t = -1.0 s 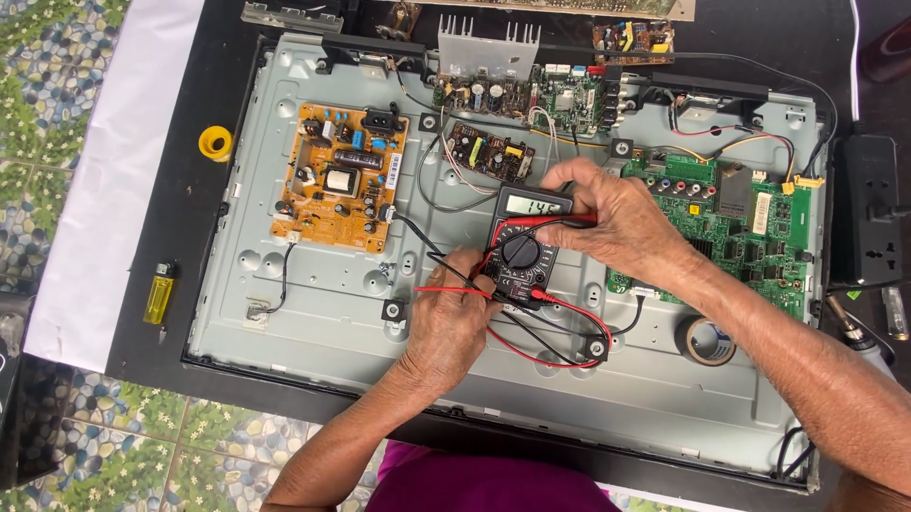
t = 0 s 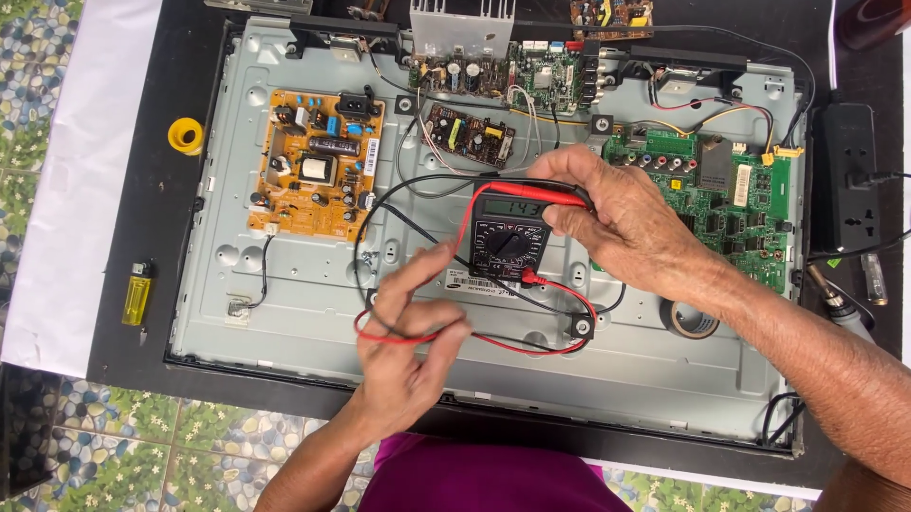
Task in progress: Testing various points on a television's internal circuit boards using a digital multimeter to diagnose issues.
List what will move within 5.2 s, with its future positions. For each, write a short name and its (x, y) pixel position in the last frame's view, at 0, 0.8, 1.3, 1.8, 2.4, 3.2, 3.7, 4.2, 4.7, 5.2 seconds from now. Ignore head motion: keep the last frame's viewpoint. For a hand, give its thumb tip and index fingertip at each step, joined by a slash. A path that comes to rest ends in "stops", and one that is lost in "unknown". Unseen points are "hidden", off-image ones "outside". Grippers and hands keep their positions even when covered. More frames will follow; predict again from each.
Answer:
black digital multimeter with test leads: (508, 242) (333, 153) (147, 211) (178, 209) (144, 161) (167, 170) (159, 174) (144, 175) (151, 173) (166, 179)
left hand: (471, 324)/(468, 323) (2, 264)/outside (130, 258)/(123, 224) (157, 223)/(153, 194) (115, 204)/(111, 176) (142, 210)/(147, 184) (140, 210)/(154, 206) (139, 206)/(116, 181) (131, 221)/(137, 194) (146, 223)/(119, 195)
right hand: (557, 219)/(538, 178) (411, 129)/(398, 40) (193, 164)/(148, 81) (217, 126)/(211, 109) (168, 181)/(206, 164) (201, 191)/(192, 167) (207, 185)/(181, 171) (197, 195)/(185, 173) (191, 193)/(196, 177) (203, 189)/(197, 175)

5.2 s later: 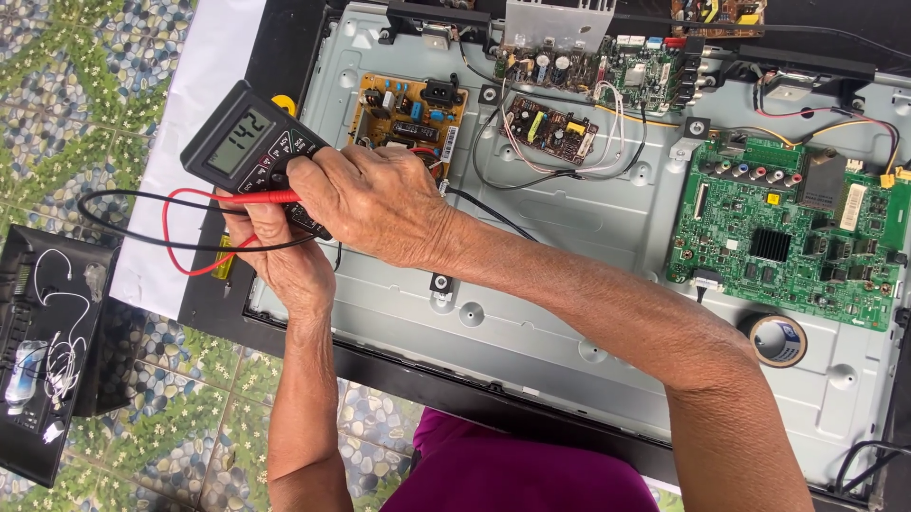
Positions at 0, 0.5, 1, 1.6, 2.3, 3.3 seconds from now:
black digital multimeter with test leads: (276, 162) (279, 167) (284, 168) (257, 159) (74, 134) (241, 180)
left hand: (255, 203)/(233, 174) (260, 199)/(259, 171) (268, 199)/(266, 174) (241, 195)/(256, 189) (29, 164)/(69, 161) (238, 151)/(210, 156)
right hand: (311, 176)/(307, 162) (313, 193)/(302, 175) (317, 194)/(305, 175) (291, 191)/(289, 160) (208, 222)/(172, 183) (831, 308)/(806, 255)

